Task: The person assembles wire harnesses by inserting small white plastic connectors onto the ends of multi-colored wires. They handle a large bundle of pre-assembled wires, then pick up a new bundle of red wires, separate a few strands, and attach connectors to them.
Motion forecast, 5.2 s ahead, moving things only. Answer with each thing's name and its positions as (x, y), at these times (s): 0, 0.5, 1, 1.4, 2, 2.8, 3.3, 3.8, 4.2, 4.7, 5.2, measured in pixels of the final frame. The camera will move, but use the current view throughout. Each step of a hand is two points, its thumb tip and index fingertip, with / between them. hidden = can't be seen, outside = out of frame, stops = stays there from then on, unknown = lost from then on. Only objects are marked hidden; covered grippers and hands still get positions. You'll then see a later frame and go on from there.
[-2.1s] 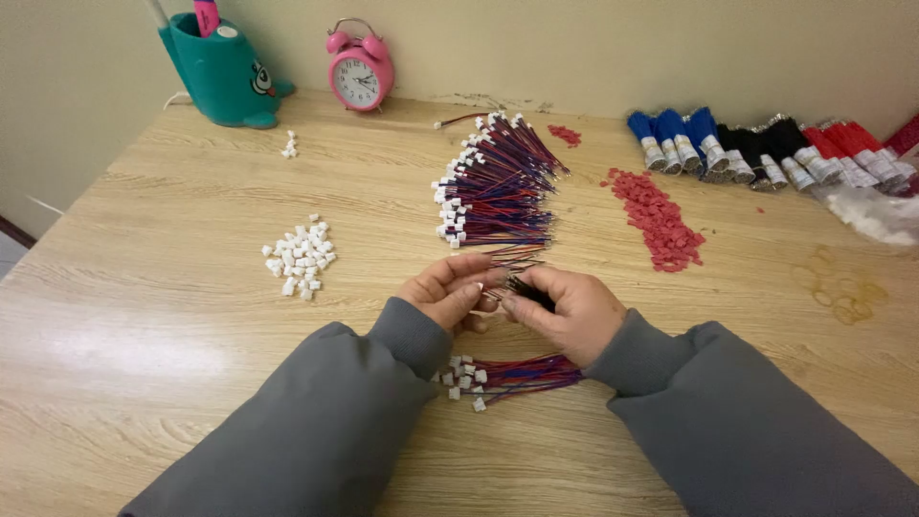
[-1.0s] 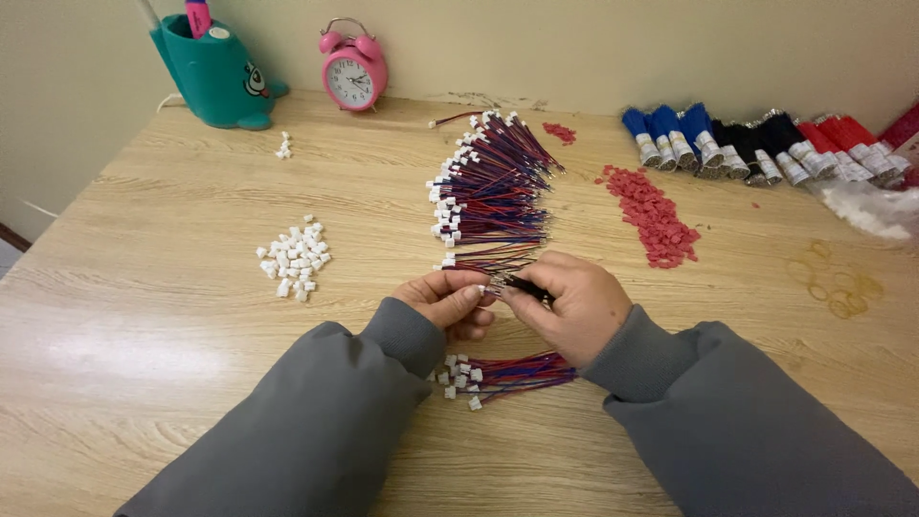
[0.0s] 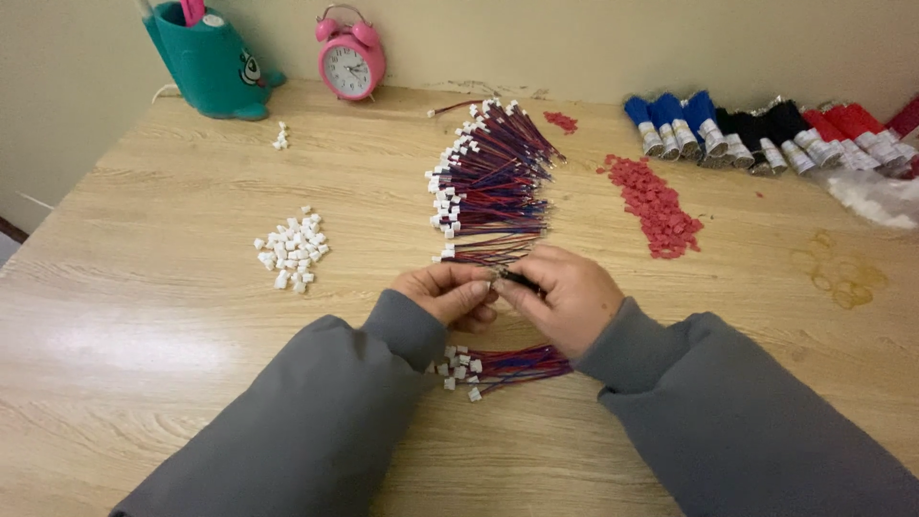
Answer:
bundle of black wires: (523, 281) (509, 330) (533, 299) (531, 301) (518, 292) (534, 275) (527, 280) (527, 280) (520, 287) (511, 215) (510, 268)
red and blue wire harness with white connector: hidden hidden (506, 310) (518, 320) (519, 325) (520, 320) (508, 308) (502, 303) (500, 296) (495, 246) (492, 248)
red and blue wire harness with white connector: hidden hidden (491, 303) (494, 311) (508, 322) (514, 325) (508, 322) (504, 323) (502, 325) (510, 295) (504, 290)
red and blue wire harness with white connector: hidden hidden (477, 322) (483, 320) (490, 323) hidden hidden hidden hidden (513, 313) (509, 308)
left hand: (485, 287)/(489, 278) (466, 277)/(464, 245) (479, 286)/(495, 274) (495, 312)/(491, 295) (490, 297)/(490, 292) (479, 286)/(490, 282) (473, 280)/(483, 281) (477, 279)/(485, 282) (481, 284)/(486, 285) (470, 278)/(476, 272) (471, 274)/(480, 263)
right hand: (500, 283)/(505, 285) (511, 360)/(511, 338) (514, 319)/(517, 313) (513, 322)/(519, 319) (510, 296)/(508, 304) (506, 287)/(507, 286) (501, 290)/(500, 289) (507, 291)/(512, 293) (504, 296)/(511, 301) (501, 221)/(506, 224) (494, 271)/(490, 276)

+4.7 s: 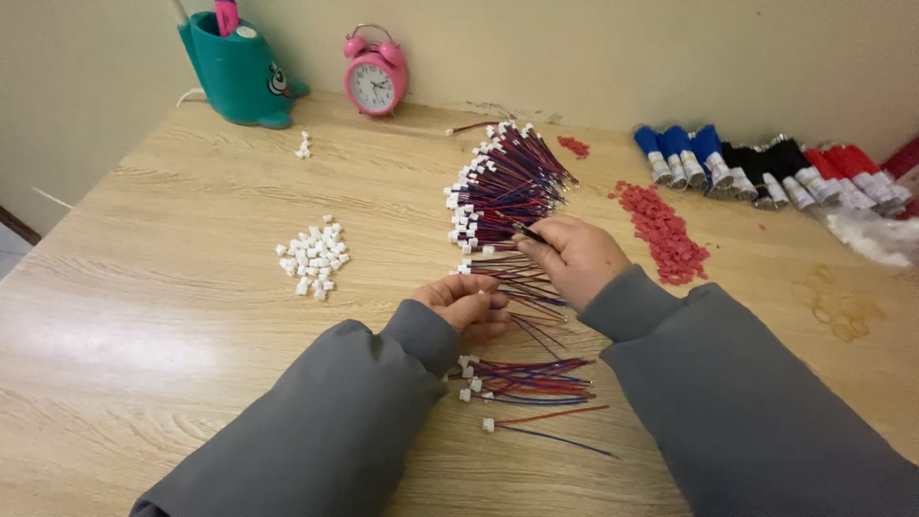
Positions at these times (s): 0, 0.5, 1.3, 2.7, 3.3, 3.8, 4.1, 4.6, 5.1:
bundle of black wires: (533, 236) (530, 287) (527, 289) (544, 290) (538, 292) (532, 295) (521, 239) (519, 276) (536, 279)
red and blue wire harness with white connector: (526, 313) (521, 307) (513, 309) (509, 301) (509, 301) (506, 303) (512, 264) hidden hidden
red and blue wire harness with white connector: (528, 330) (524, 326) (512, 323) (515, 317) (520, 311) (524, 306) (526, 304) (519, 333) (517, 333)
left hand: (488, 294)/(492, 289) (488, 291)/(496, 280) (499, 300)/(501, 298) (489, 295)/(497, 289) (493, 294)/(499, 288) (492, 300)/(498, 292) (484, 288)/(484, 272) (488, 286)/(496, 278) (486, 285)/(493, 288)
right hand: (523, 241)/(526, 244) (515, 289)/(510, 293) (516, 299)/(512, 306) (519, 303)/(521, 298) (518, 300)/(527, 299) (513, 301)/(517, 302) (512, 245)/(514, 254) (518, 287)/(512, 299) (515, 283)/(513, 289)

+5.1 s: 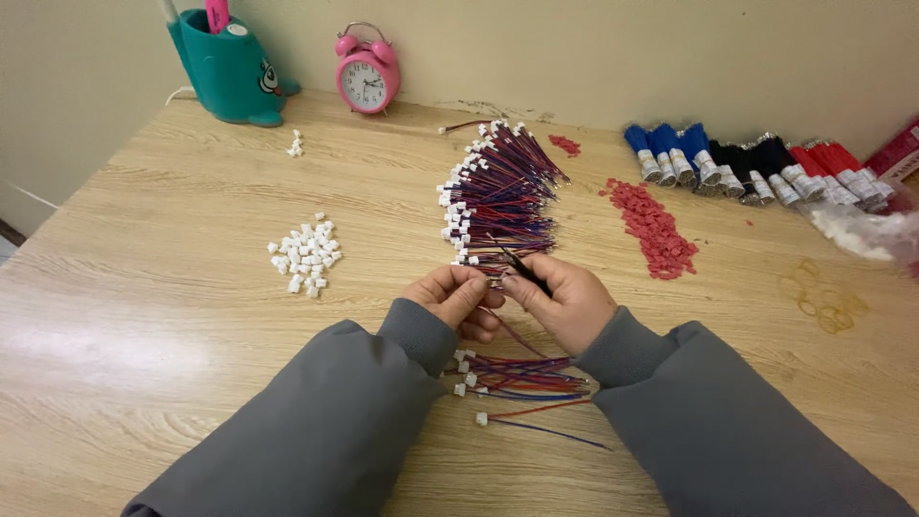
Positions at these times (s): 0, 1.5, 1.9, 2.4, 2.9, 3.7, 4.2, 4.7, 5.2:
bundle of black wires: (528, 273) (520, 287) (551, 254) (504, 343) (533, 300) (514, 275) (537, 279) (541, 275) (533, 278)
red and blue wire harness with white connector: (510, 327) (495, 293) (516, 293) (520, 296) hidden hidden hidden hidden hidden
red and blue wire harness with white connector: hidden hidden hidden (493, 361) (513, 315) (525, 336) (524, 312) (514, 304) (530, 322)
left hand: (479, 280)/(486, 283) (477, 283)/(478, 273) (469, 277)/(466, 263) (469, 280)/(469, 260) (490, 296)/(497, 281) (492, 295)/(491, 290) (484, 292)/(491, 284) stops
right hand: (508, 277)/(506, 283) (504, 290)/(509, 291) (538, 248)/(536, 247) (495, 369)/(511, 354) (509, 323)/(521, 320) (513, 286)/(511, 301) (510, 296)/(512, 288) (518, 297)/(517, 289) (516, 293)/(520, 285)

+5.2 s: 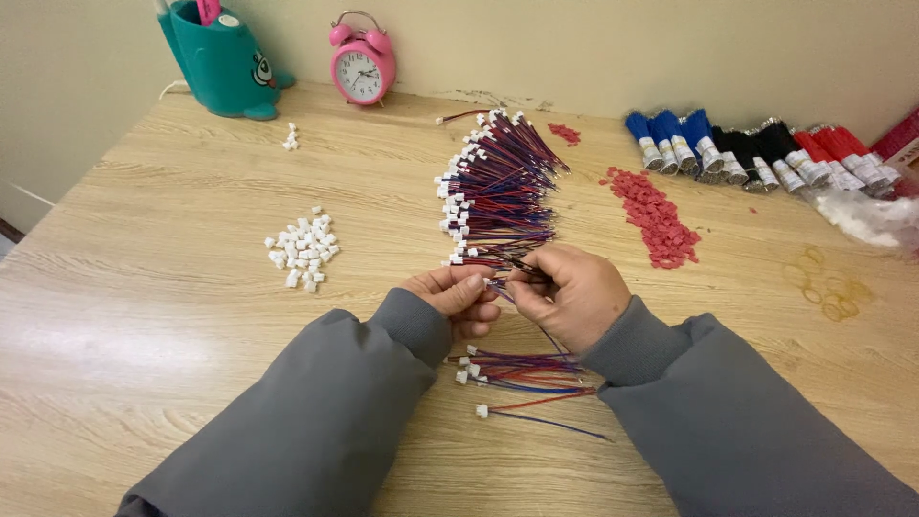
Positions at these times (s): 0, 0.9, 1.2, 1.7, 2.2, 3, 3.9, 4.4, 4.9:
bundle of black wires: (531, 270) (516, 285) (544, 256) (505, 333) (533, 301) (525, 277) (534, 275) stops
red and blue wire harness with white connector: (528, 314) (529, 334) (533, 303) (518, 290) hidden hidden hidden hidden hidden
red and blue wire harness with white connector: hidden hidden hidden (499, 357) (503, 322) (539, 326) (525, 319) (504, 293) (507, 301)
red and blue wire harness with white connector: hidden hidden hidden hidden (500, 326) (516, 333) (512, 322) (477, 294) hidden
left hand: (481, 278)/(490, 276) (483, 283)/(487, 284) (471, 267)/(474, 269) (463, 269)/(459, 245) (489, 300)/(503, 283) (492, 296)/(492, 292) (478, 279)/(485, 279) (486, 298)/(491, 280) (481, 290)/(484, 278)
right hand: (514, 285)/(519, 276) (503, 291)/(507, 281) (528, 264)/(530, 260) (504, 370)/(518, 345) (507, 324)/(521, 320) (515, 286)/(523, 305) (509, 285)/(509, 282) (506, 292)/(505, 288) (513, 292)/(515, 286)

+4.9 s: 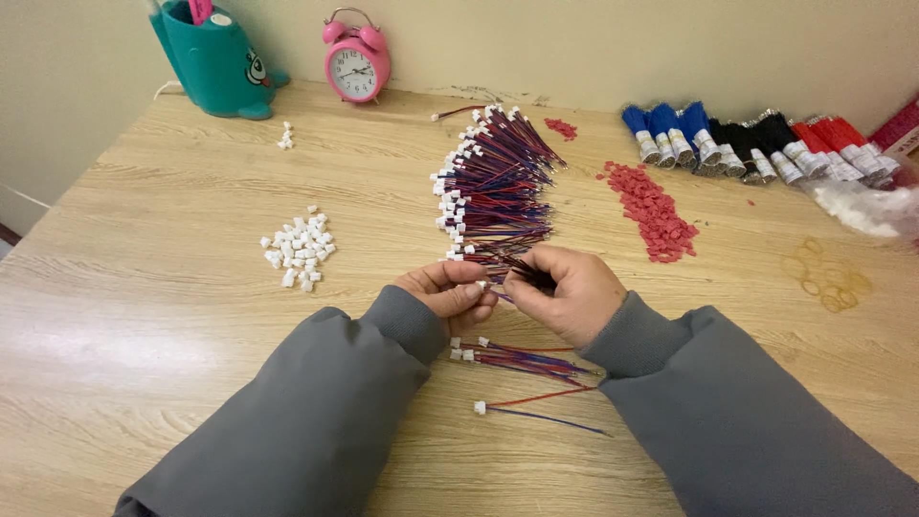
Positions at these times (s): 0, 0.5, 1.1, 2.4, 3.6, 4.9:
bundle of black wires: (533, 276) (530, 277) (529, 277) (522, 282) (510, 266) (529, 261)
red and blue wire harness with white connector: (504, 297) (503, 295) (503, 294) (498, 286) (513, 243) (513, 243)
red and blue wire harness with white connector: hidden hidden hidden hidden (511, 309) (493, 279)
left hand: (478, 287)/(480, 275) (481, 288)/(481, 274) (480, 286)/(482, 274) (484, 289)/(481, 277) (461, 258)/(468, 250) (469, 279)/(475, 248)
right hand: (509, 287)/(511, 282) (509, 290)/(512, 283) (510, 284)/(516, 286) (503, 289)/(509, 289) (512, 271)/(501, 269) (504, 263)/(507, 261)

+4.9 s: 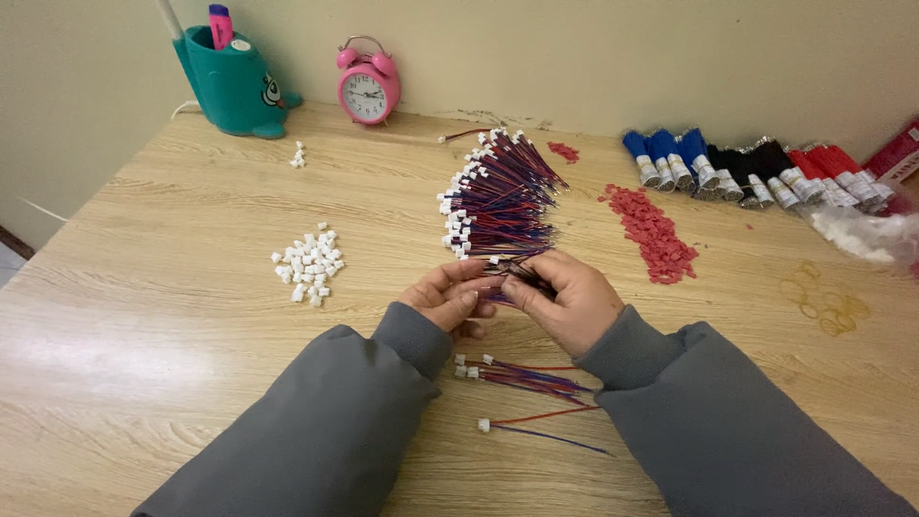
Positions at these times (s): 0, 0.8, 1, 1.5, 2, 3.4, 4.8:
bundle of black wires: (534, 280) (540, 279) (536, 284) (530, 289) (519, 297) (525, 284) (543, 288)
red and blue wire harness with white connector: hidden hidden hidden hidden hidden (522, 327) (501, 300)
left hand: (475, 297)/(481, 267) (477, 298)/(480, 279) (477, 298)/(480, 278) (482, 300)/(483, 280) (487, 303)/(485, 282) (495, 318)/(500, 308) (478, 290)/(488, 284)
right hand: (510, 282)/(512, 280) (514, 285)/(515, 286) (513, 292)/(513, 289) (517, 297)/(513, 297) (505, 302)/(502, 300) (515, 294)/(524, 312) (512, 294)/(513, 292)

